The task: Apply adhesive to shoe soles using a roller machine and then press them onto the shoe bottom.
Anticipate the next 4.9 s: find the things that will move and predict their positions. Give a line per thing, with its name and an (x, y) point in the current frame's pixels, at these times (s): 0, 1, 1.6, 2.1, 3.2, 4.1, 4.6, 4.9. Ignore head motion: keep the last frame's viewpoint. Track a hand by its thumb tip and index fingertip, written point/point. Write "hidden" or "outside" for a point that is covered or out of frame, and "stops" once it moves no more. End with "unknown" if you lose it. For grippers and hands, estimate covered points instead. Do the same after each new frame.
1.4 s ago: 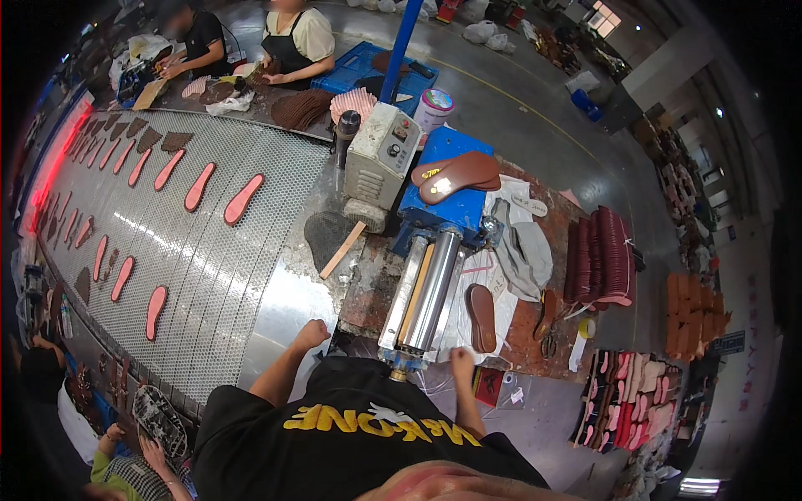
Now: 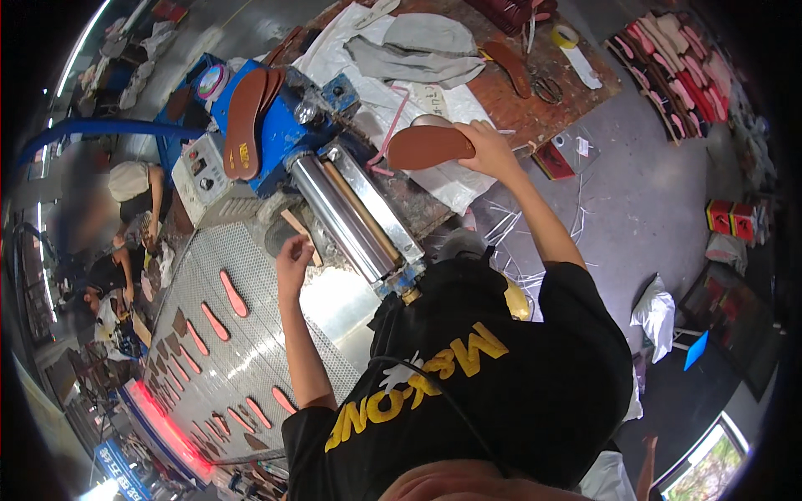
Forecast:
brown insole with pink underside: (429, 147) (316, 302) (304, 386) (285, 405) stops
brown insole with pink underside: (430, 121) (448, 130) (453, 124) (443, 136) (362, 213) (342, 336) (318, 382) (318, 382)
left hand: (313, 246)/(309, 238) (341, 295)/(327, 276) (316, 379)/(314, 373) (334, 319)/(335, 317) (350, 260)/(324, 221) (348, 333)/(343, 325) (359, 355)/(361, 351) (372, 310)/(375, 313)
right hand: (465, 155)/(461, 127) (465, 150)/(475, 131) (473, 146)/(486, 126) (464, 147)/(475, 131) (408, 196)/(379, 171) (482, 219)/(480, 221) (485, 212)/(482, 211) (264, 145)/(260, 113)

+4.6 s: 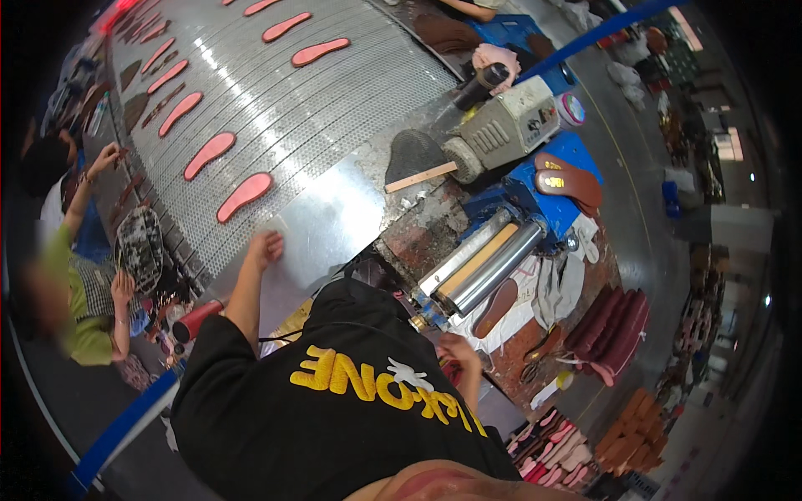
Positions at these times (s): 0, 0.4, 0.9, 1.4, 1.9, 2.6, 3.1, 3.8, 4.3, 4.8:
brown insole with pink underside: (568, 184) (568, 184) (574, 165) (517, 317) (476, 251) (346, 218) (349, 223) (328, 203) (325, 72) (325, 72)
left hand: (272, 231)/(276, 232) (328, 243)/(324, 245) (335, 252)/(330, 247) (388, 231)/(394, 221) (452, 249)/(488, 228) (314, 211)/(321, 217) (314, 215)/(333, 226) (296, 198)/(315, 201) (268, 107)/(287, 113) (336, 232)/(334, 236)
right hand: (442, 343)/(441, 339) (569, 216)/(587, 214) (573, 190)/(599, 191) (549, 349)/(550, 344) (491, 320)/(483, 315) (419, 352)/(414, 346) (418, 346)/(415, 342) (421, 343)/(417, 342) (415, 347)/(413, 344) (489, 317)/(503, 325)

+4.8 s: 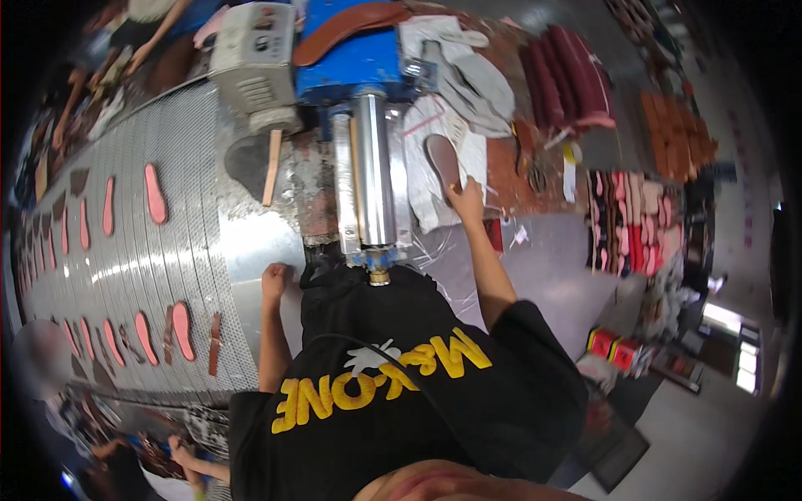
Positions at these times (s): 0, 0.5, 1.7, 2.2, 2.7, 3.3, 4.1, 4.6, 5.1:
brown insole with pink underside: (445, 165) (455, 168) (293, 205) (225, 316) (226, 324) (239, 331) (235, 336) stops
brown insole with pink underside: (347, 28) (347, 28) (343, 33) (350, 32) (390, 23) (473, 165) (344, 181) (279, 219) (246, 237)
left hand: (283, 265)/(285, 269) (292, 256)/(291, 258) (288, 233)/(271, 199) (235, 309)/(234, 298) (218, 313)/(207, 317) (232, 316)/(226, 322) (322, 218)/(318, 172) (271, 243)/(276, 228) (220, 259)/(237, 248)
right hand: (450, 187)/(469, 178) (462, 194)/(482, 181) (316, 66)/(313, 37) (323, 61)/(327, 33) (434, 39)/(436, 24) (519, 164)/(516, 155) (446, 180)/(439, 177) (437, 247)/(433, 248) (432, 253)/(431, 256)

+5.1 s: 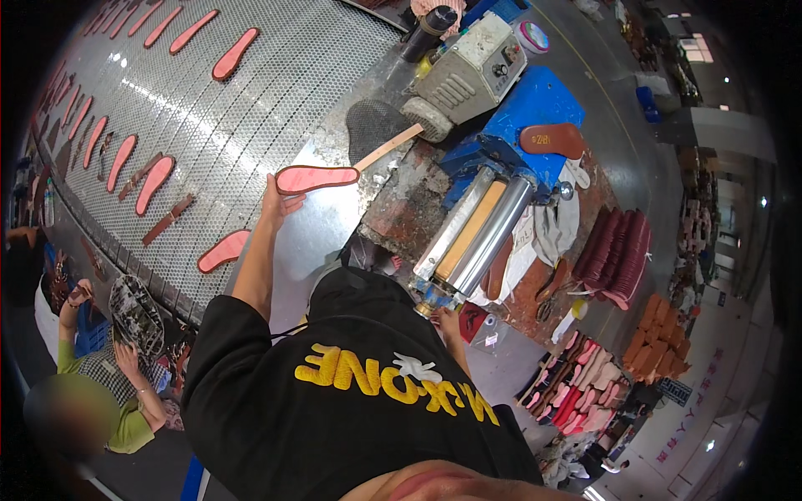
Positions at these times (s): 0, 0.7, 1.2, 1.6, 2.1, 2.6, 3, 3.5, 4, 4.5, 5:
brown insole with pink underside: (226, 250) (226, 250) (226, 250) (216, 241) (203, 222) (187, 209) stops
brown insole with pink underside: (317, 178) (295, 105) (275, 54) stops
brown insole with pink underside: (553, 140) (553, 140) (553, 140) (553, 140) (553, 140) (553, 140) (579, 140) (516, 263) (455, 220) (301, 155) (269, 113)
left hand: (273, 174)/(293, 178) (257, 130)/(269, 124) (257, 177)/(251, 171) (216, 253)/(220, 257) (200, 220)/(207, 220) (282, 196)/(287, 198) (356, 226)/(359, 227) (391, 207)/(402, 187) (417, 215)/(459, 192) (279, 162)/(299, 164) (247, 125)/(256, 127)
right hand: (437, 308)/(433, 309) (433, 318)/(430, 316) (435, 322)/(434, 320) (436, 311)/(435, 309) (440, 308)/(438, 306) (563, 170)/(594, 161) (537, 136)/(580, 138) (527, 287)/(541, 272) (478, 285)/(493, 268) (435, 317)/(434, 308) (430, 329)/(430, 322)

